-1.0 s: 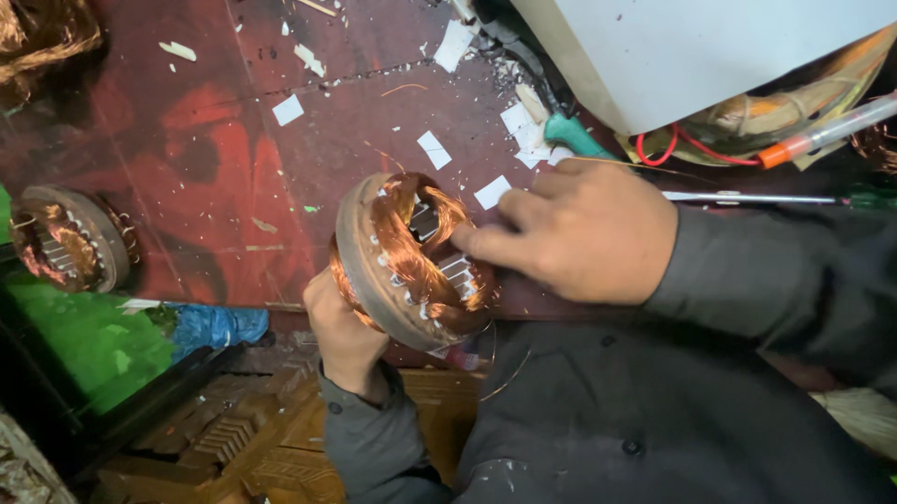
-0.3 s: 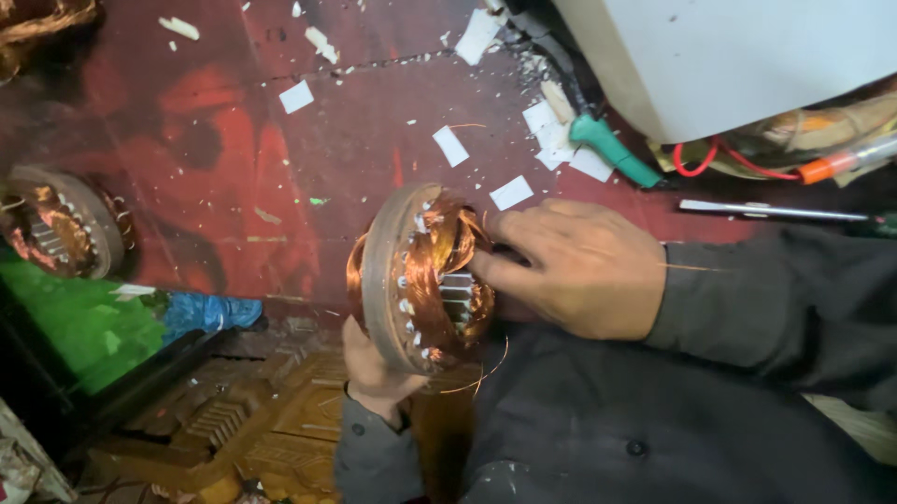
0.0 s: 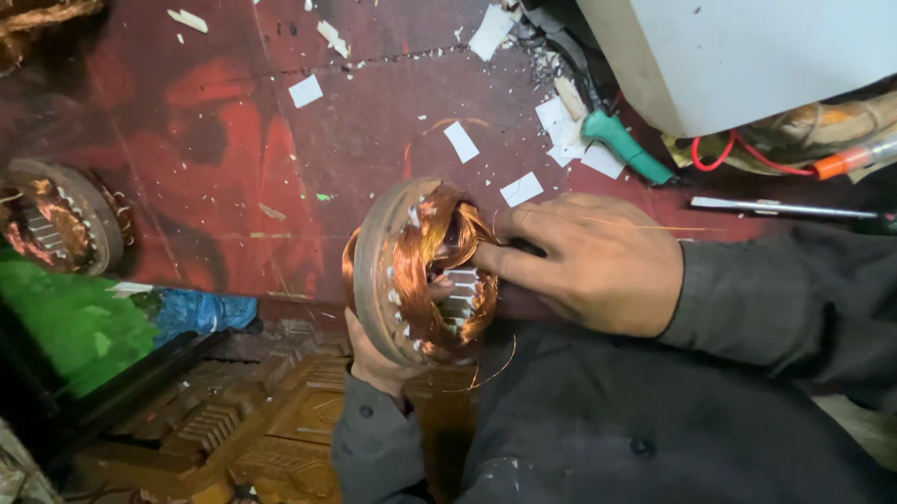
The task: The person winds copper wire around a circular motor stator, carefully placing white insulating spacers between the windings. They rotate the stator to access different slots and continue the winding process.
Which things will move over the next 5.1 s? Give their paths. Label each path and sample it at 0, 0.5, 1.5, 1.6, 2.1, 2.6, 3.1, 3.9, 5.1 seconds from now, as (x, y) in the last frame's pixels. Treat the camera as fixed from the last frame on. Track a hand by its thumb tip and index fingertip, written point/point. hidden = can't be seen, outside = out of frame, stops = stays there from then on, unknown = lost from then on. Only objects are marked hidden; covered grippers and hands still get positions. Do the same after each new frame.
circular motor stator with copper windings: (419, 272) (434, 271) (446, 273) (448, 277) (425, 282) (461, 284) (457, 297) (447, 305) (451, 288)
left hand: (442, 295)/(406, 240) (455, 291)/(434, 253) (455, 316)/(435, 261) (448, 307)/(426, 248) (448, 285)/(417, 245) (462, 302)/(448, 271) (443, 275)/(419, 222) (436, 271)/(430, 232) (449, 271)/(435, 229)
right hand: (533, 280)/(480, 252) (525, 288)/(480, 248) (504, 268)/(519, 242) (520, 294)/(514, 249) (524, 287)/(492, 250) (556, 278)/(517, 256) (539, 291)/(501, 255) (501, 276)/(506, 257) (509, 244)/(498, 218)

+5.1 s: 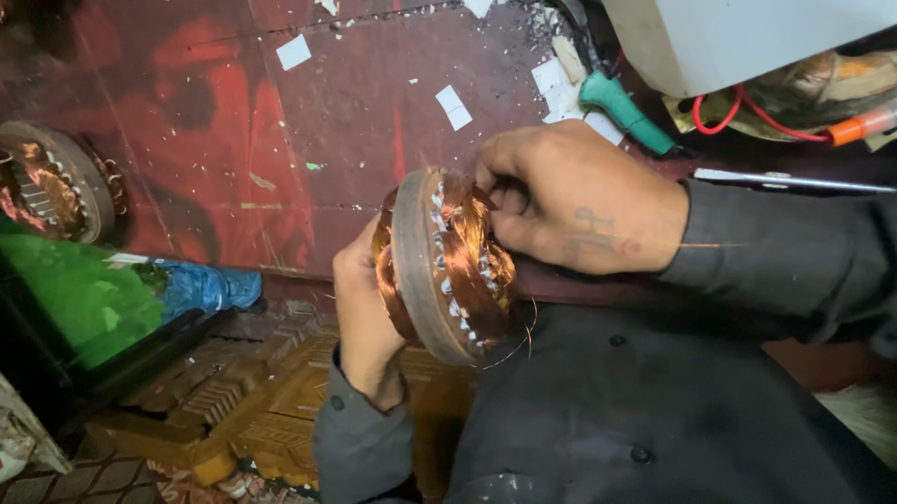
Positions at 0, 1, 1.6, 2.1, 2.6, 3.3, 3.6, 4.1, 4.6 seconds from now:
circular motor stator with copper windings: (443, 266) (443, 265) (441, 256) (423, 241) (407, 231) (445, 253) (442, 261) stops
left hand: (441, 248)/(426, 205) (425, 252)/(410, 231) (413, 265)/(401, 242) (419, 250)/(399, 214) (395, 240)/(385, 218) (411, 259)/(402, 218) (428, 267)/(406, 229) (440, 266)/(407, 237) (384, 232)/(337, 227)
right hand: (502, 219)/(490, 192) (524, 249)/(547, 199) (544, 234)/(510, 212) (514, 244)/(486, 216) (514, 249)/(428, 275) (541, 263)/(476, 240) (546, 274)/(464, 268) (542, 246)/(485, 247) (542, 267)/(498, 227)

